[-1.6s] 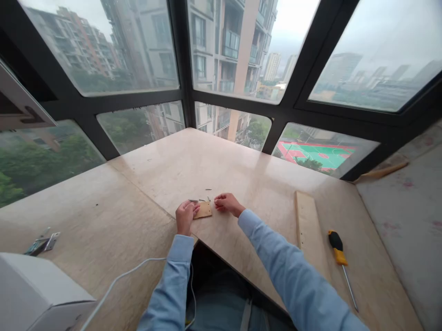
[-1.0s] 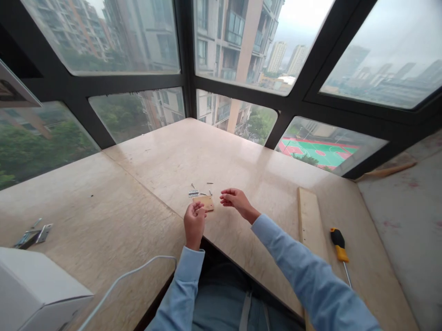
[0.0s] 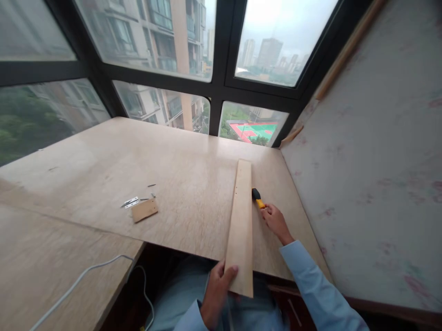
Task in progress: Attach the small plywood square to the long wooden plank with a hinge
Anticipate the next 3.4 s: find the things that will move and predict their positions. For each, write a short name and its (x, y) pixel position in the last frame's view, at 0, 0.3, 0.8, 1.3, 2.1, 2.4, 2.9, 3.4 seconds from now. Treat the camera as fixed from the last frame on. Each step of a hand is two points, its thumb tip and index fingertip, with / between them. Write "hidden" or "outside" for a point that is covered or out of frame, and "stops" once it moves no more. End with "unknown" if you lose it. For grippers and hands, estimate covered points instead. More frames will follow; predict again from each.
long wooden plank: (241, 213) (213, 212) (160, 214) (137, 210) (147, 196) (148, 194) (147, 190) (147, 190)
black and yellow screwdriver: (261, 205) (236, 204) (178, 204) (160, 197) (150, 183) (133, 190) (129, 192) (125, 193)
left hand: (240, 265)/(240, 266) (200, 253)/(204, 257) (140, 273)/(138, 275) (119, 294)/(112, 283) (146, 254)/(140, 243) (147, 249)/(144, 240) (148, 246)/(142, 238) (159, 247)/(157, 236)
right hand: (261, 209)/(260, 208) (235, 207)/(237, 206) (173, 208)/(179, 205) (154, 200)/(161, 196) (147, 183)/(153, 179) (133, 192)/(132, 187) (128, 198)/(124, 196) (150, 207)/(144, 208)

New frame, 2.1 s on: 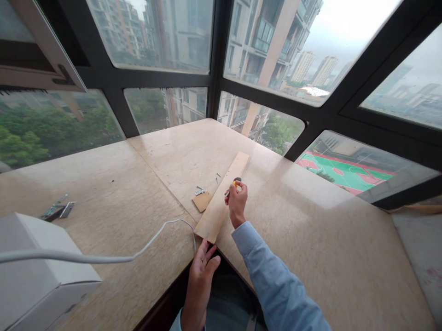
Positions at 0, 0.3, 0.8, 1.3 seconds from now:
black and yellow screwdriver: (235, 187) (217, 185) (211, 184) (212, 185)
left hand: (217, 254)/(208, 235) (219, 250)/(212, 235) (220, 247)/(211, 232) (233, 258)/(226, 241)
right hand: (232, 185)/(235, 183) (215, 186)/(215, 181) (207, 188)/(204, 185) (225, 207)/(220, 205)

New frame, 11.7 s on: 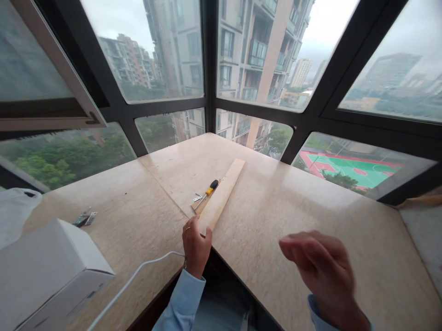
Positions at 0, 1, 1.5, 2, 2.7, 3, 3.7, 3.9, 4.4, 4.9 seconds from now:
long wooden plank: (221, 194) (218, 198) (224, 193) (283, 238) outside outside outside outside outside (382, 276)
left hand: (206, 225)/(199, 216) (214, 230)/(196, 212) (225, 240)/(209, 221) (251, 262)/(252, 246) (293, 292)/(305, 298) (297, 296)/(309, 304) (288, 286)/(298, 292) (283, 285)/(296, 293) (269, 274)/(281, 280) (251, 256)/(258, 257)
right hand: (303, 248)/(284, 248) (218, 184)/(234, 180) unknown

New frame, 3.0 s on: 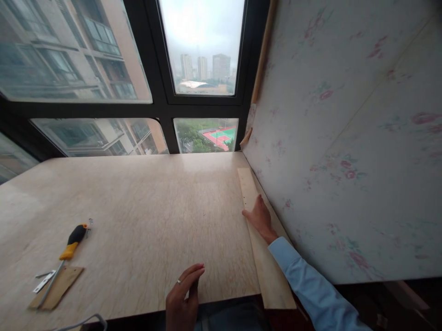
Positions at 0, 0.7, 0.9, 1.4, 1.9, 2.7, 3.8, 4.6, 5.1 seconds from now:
long wooden plank: (259, 225) (261, 225) (262, 223) (254, 230) (204, 226) stops
left hand: (195, 277)/(205, 271) (189, 274)/(198, 270) (187, 277)/(197, 272) (174, 281)/(185, 275) (148, 286)/(158, 277) (76, 285)/(73, 274) (49, 288)/(56, 284) (49, 288)/(49, 286) (47, 290)/(45, 287)
right hand: (245, 210)/(258, 193) (246, 211)/(255, 195) (247, 211)/(254, 194) (246, 215)/(251, 197) (235, 215)/(241, 199) (177, 228)/(182, 220) (182, 222)/(188, 216) stops

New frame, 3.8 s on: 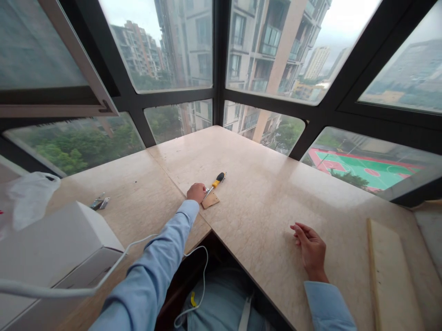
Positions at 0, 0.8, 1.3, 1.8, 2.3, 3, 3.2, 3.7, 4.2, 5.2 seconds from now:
small metal hinge: (207, 189) (207, 189) (207, 189) (204, 194) (204, 194) (203, 190) (204, 181) (239, 187) (280, 203) (317, 226)
left hand: (204, 192)/(206, 192) (205, 192)/(204, 190) (204, 192)/(203, 190) (199, 196)/(201, 194) (200, 197)/(201, 196) (200, 193)/(200, 192) (202, 183)/(203, 184) (237, 191)/(239, 189) (279, 210)/(276, 206) (315, 233)/(313, 231)
right hand: (294, 225)/(295, 224) (295, 225)/(295, 224) (295, 226)/(296, 224) (295, 226)/(296, 225) (295, 226)/(296, 225) (294, 226)/(296, 225) (294, 226)/(295, 225) (296, 225)/(294, 224) (296, 224)/(293, 224) (315, 239)/(310, 231)

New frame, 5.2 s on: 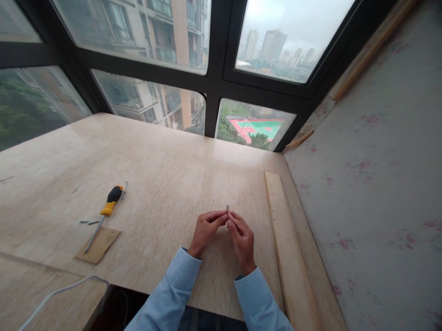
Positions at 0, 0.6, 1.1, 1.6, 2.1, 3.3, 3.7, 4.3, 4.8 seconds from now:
small metal hinge: (227, 211) (232, 217) (240, 224) (255, 225) (273, 216) stops
left hand: (228, 217)/(228, 213) (231, 221)/(233, 218) (239, 231)/(240, 226) (257, 231)/(255, 222) (276, 215)/(274, 214) (270, 213)/(273, 210) (271, 216)/(272, 210) (269, 221)/(275, 211) (267, 221)/(272, 211)
right hand: (230, 221)/(226, 214) (233, 218)/(230, 214) (241, 226)/(236, 223) (257, 229)/(250, 231) (278, 217)/(270, 217) (276, 214)/(272, 210) stops

